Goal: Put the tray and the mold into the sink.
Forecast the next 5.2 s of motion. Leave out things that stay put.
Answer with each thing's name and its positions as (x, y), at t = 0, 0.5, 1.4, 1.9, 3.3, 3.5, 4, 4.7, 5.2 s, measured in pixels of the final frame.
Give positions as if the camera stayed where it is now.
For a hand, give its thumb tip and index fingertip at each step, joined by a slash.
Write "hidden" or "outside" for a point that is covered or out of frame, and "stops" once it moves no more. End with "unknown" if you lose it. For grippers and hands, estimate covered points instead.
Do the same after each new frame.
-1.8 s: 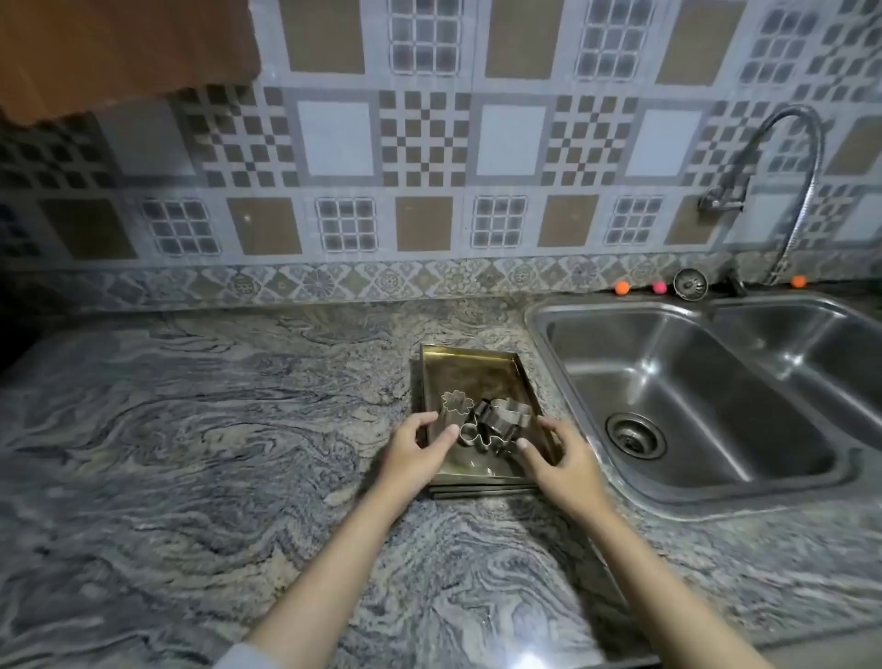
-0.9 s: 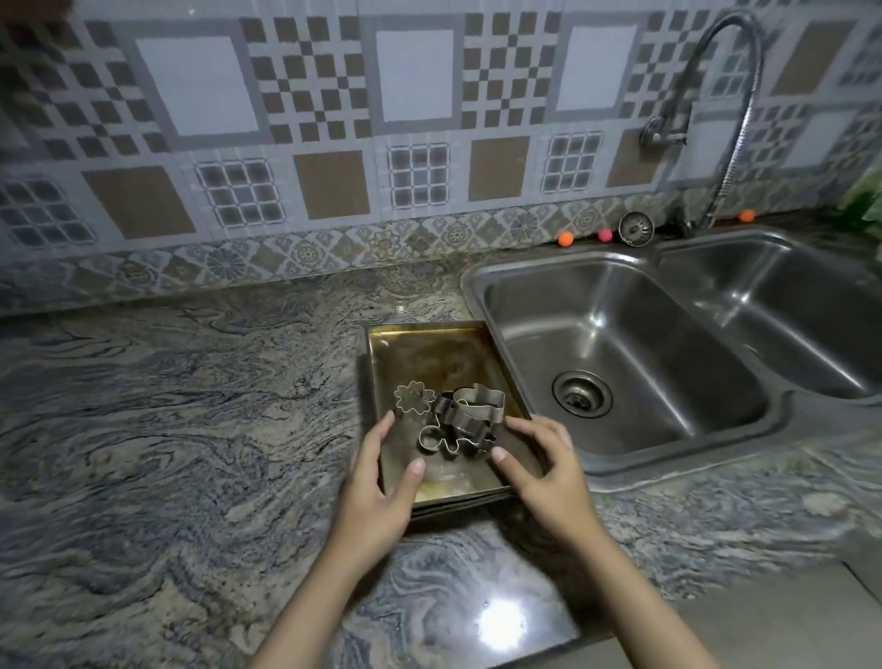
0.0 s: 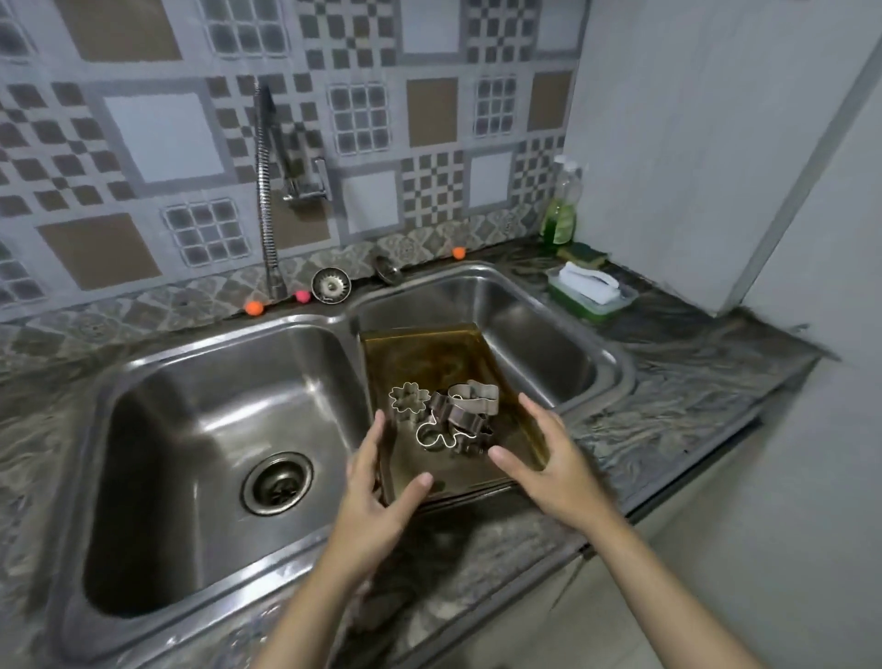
golden metal baking tray: (448, 411) (488, 331) (457, 382) stops
bunch of metal cookie cutter molds: (448, 417) (499, 325) (470, 377) (470, 370) (472, 372) (474, 369) (508, 396) (513, 406) (513, 406)
left hand: (439, 473)/(387, 405) (507, 359)/(453, 321) (488, 405)/(427, 382) (467, 374)/(422, 354) (471, 392)/(451, 362) (472, 390)/(453, 359) (503, 426)/(483, 389) (484, 401)/(472, 388) (459, 385)/(440, 380)
right hand: (489, 450)/(516, 391) (535, 364)/(535, 323) (497, 404)/(497, 357) (487, 388)/(483, 349) (484, 396)/(470, 367) (484, 394)/(470, 362) (525, 421)/(497, 389) (516, 403)/(503, 386) (496, 381)/(494, 369)

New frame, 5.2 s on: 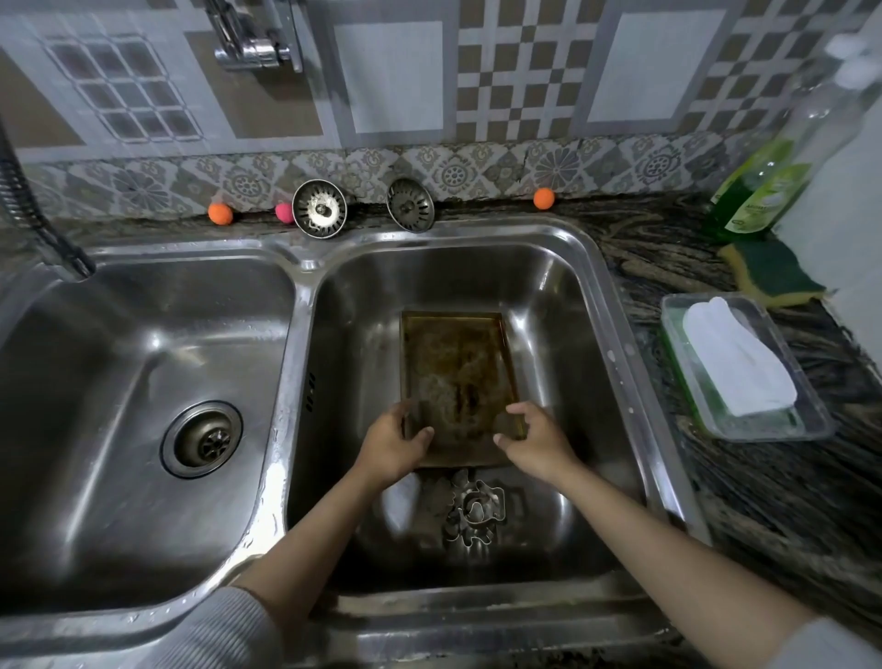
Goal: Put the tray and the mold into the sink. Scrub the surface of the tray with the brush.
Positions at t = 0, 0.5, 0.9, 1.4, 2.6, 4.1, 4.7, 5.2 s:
golden metal baking tray: (460, 386) (459, 375) (463, 350) (474, 360) (495, 374) (497, 365) (411, 333) (440, 318)
white scrub brush with green bristles: (736, 359) (736, 359) (736, 359) (718, 341) (476, 351) (502, 271) (435, 358) (554, 304)
left hand: (430, 426)/(417, 398) (409, 405)/(410, 375) (403, 399)/(405, 350) (416, 399)/(416, 356) (414, 396)/(409, 348) (416, 389)/(411, 335) (342, 361)/(336, 313) (347, 363)/(342, 318)
right hand: (493, 435)/(505, 409) (493, 402)/(513, 388) (595, 346)/(615, 306) (729, 312)/(732, 279) (462, 344)/(478, 273) (483, 268)/(519, 207) (426, 360)/(447, 290) (517, 330)/(536, 268)

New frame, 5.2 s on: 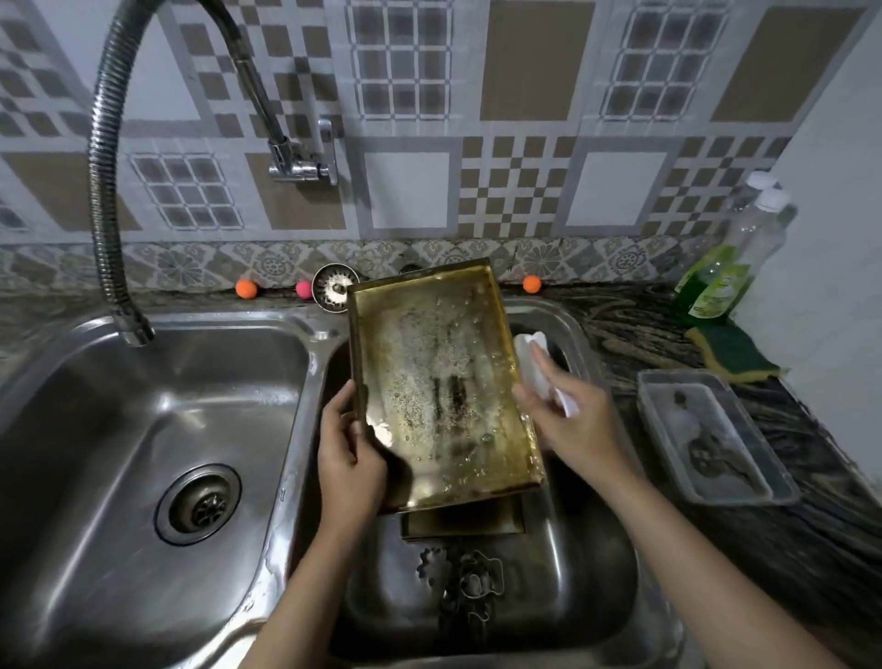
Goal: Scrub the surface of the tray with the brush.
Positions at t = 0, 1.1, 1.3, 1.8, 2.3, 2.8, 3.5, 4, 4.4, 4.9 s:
golden metal baking tray: (441, 386) (479, 443) (468, 413) (484, 424) (492, 440) (482, 452) (500, 454) (454, 415) (420, 430) (464, 449)
white scrub brush with green bristles: (543, 375) (511, 370) (462, 369) (480, 357) (513, 367) (458, 415) (475, 362) (439, 450) (529, 417) (503, 424)
left hand: (358, 425)/(357, 383) (423, 399)/(422, 355) (421, 374)/(419, 332) (426, 383)/(416, 339) (438, 395)/(430, 351) (433, 411)/(420, 367) (447, 408)/(439, 365) (407, 390)/(394, 343) (421, 399)/(416, 347) (464, 417)/(464, 364)
right hand: (512, 396)/(527, 344) (491, 374)/(521, 313) (446, 383)/(473, 316) (473, 362)/(515, 288) (502, 363)/(530, 302) (446, 430)/(465, 349) (467, 364)/(498, 299) (433, 466)/(457, 389) (519, 416)/(531, 380) (479, 428)/(490, 390)

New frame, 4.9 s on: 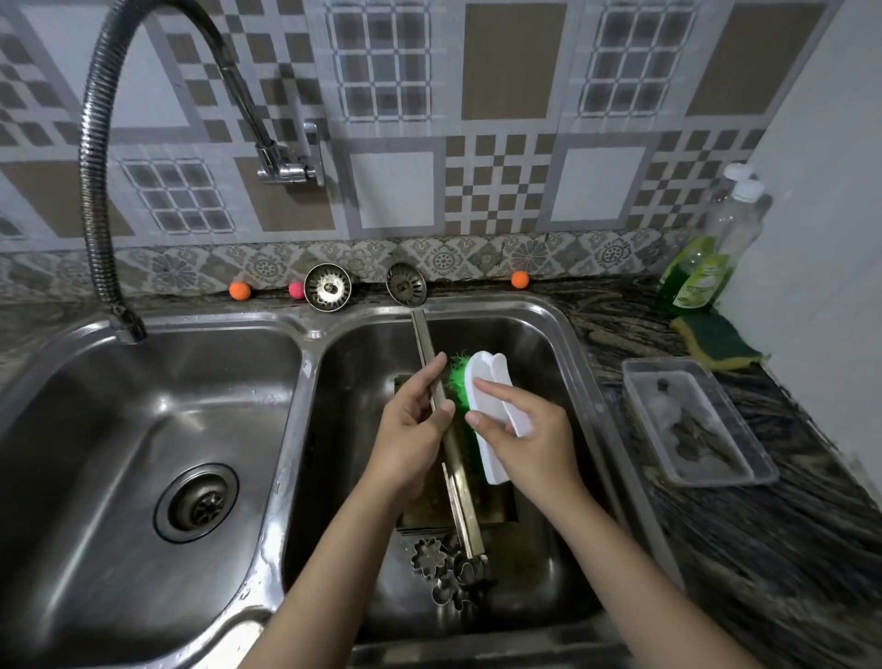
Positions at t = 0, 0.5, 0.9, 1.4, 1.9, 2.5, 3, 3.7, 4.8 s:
golden metal baking tray: (448, 435) (440, 439) (440, 448) (445, 443) (465, 455) (366, 419) (193, 446) (213, 494) (213, 494)
golden metal baking tray: (462, 462) (462, 462) (462, 462) (462, 462) (462, 462) (462, 462) (462, 462) (462, 462) (457, 423)
white scrub brush with green bristles: (487, 411) (523, 390) (534, 385) (514, 405) (530, 394) (474, 400) (368, 412) (435, 426) (678, 421)
left hand: (450, 406)/(448, 355) (436, 412)/(439, 364) (437, 416)/(440, 368) (443, 413)/(444, 363) (421, 385)/(423, 365) (277, 453)/(282, 410) (108, 468)/(118, 435) (272, 389)/(267, 366) (423, 424)/(420, 386)
right hand: (464, 416)/(473, 379) (496, 434)/(497, 393) (540, 427)/(524, 415) (492, 412)/(489, 378) (497, 438)/(490, 392) (442, 399)/(444, 346) (356, 410)/(348, 355) (431, 406)/(432, 370) (668, 409)/(676, 372)

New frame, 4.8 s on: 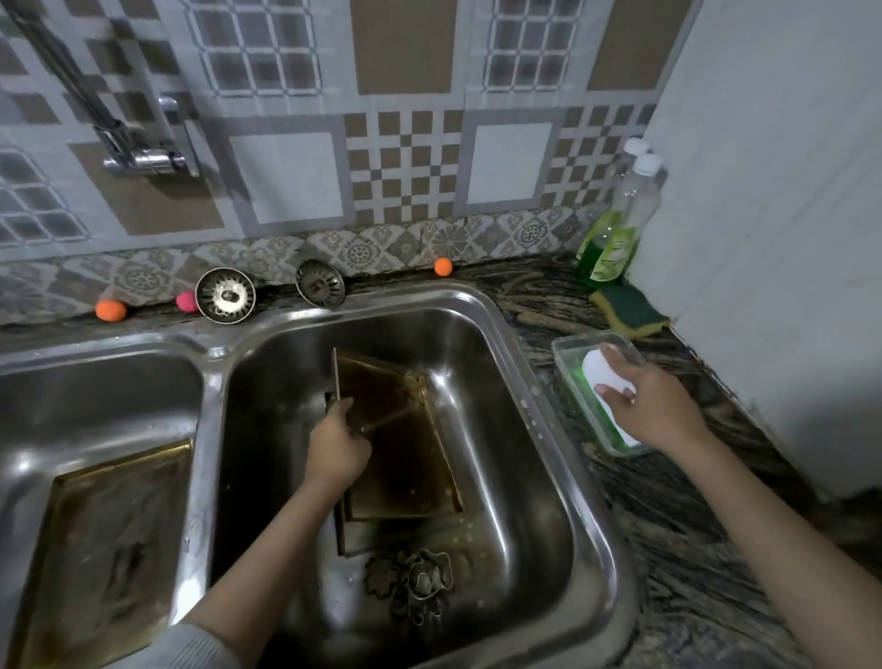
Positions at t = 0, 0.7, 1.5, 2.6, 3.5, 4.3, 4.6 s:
golden metal baking tray: (393, 439) (407, 459) (346, 438) (248, 404) (320, 480) (280, 456) (292, 436)
white scrub brush with green bristles: (608, 395) (424, 368) (339, 385) (454, 348) (365, 392) (391, 421) (339, 459)
left hand: (358, 437)/(350, 395) (344, 438)/(345, 389) (311, 416)/(311, 373) (194, 408)/(185, 365) (321, 403)/(297, 358) (231, 397)/(209, 338) (244, 385)/(221, 332)
right hand: (598, 384)/(602, 347) (410, 352)/(420, 303) (331, 382)/(342, 316) (442, 364)/(460, 287) (343, 442)/(377, 339) (376, 415)/(404, 347) (331, 459)/(350, 375)

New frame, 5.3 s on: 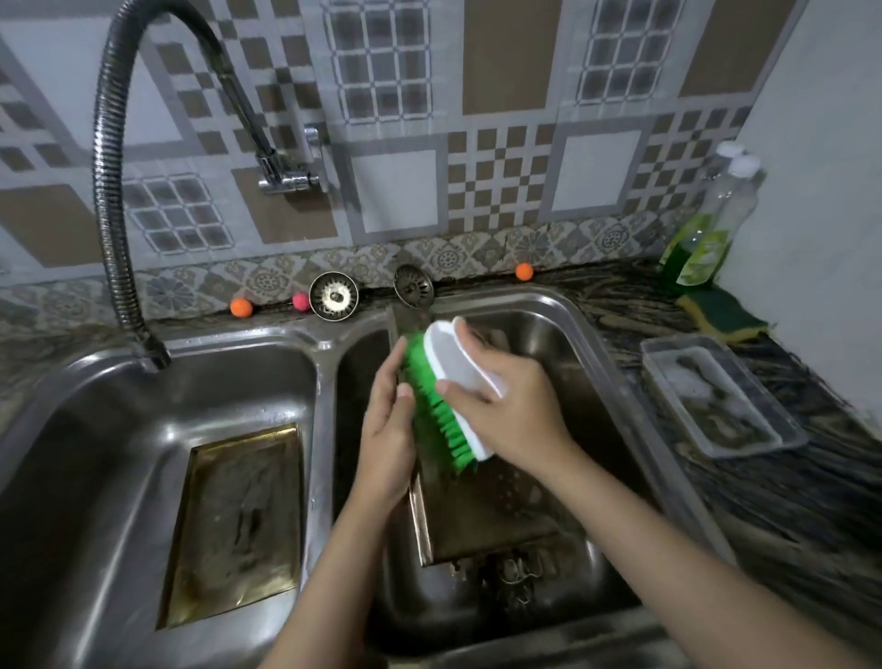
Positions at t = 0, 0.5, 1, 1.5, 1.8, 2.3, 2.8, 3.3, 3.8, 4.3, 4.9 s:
golden metal baking tray: (469, 448) (442, 421) (482, 425) (387, 439) (220, 451) (227, 508) (244, 514) stops
golden metal baking tray: (468, 507) (468, 507) (468, 507) (468, 507) (468, 507) (468, 507) (468, 507) (488, 445) (499, 451) (520, 442) (579, 443)
white scrub brush with green bristles: (453, 392) (484, 391) (574, 368) (500, 387) (440, 421) (465, 461) (517, 435) (560, 420) (716, 364) (707, 389) (553, 443)
left hand: (416, 384)/(410, 340) (440, 379)/(442, 332) (418, 448)/(404, 409) (300, 490)/(298, 446) (142, 508)/(141, 470) (161, 556)/(171, 510) (346, 416)/(334, 396) (429, 461)/(432, 455) (439, 453)/(436, 434) (452, 462)/(440, 408) (465, 450)/(461, 404)
right hand: (439, 384)/(457, 317) (427, 488)/(450, 371) (535, 426)/(533, 370) (484, 398)/(476, 365) (428, 433)/(433, 367) (456, 466)/(462, 405) (510, 441)/(520, 384) (552, 426)/(559, 368) (702, 364)/(720, 313) (692, 382)/(702, 341) (544, 445)/(541, 376)

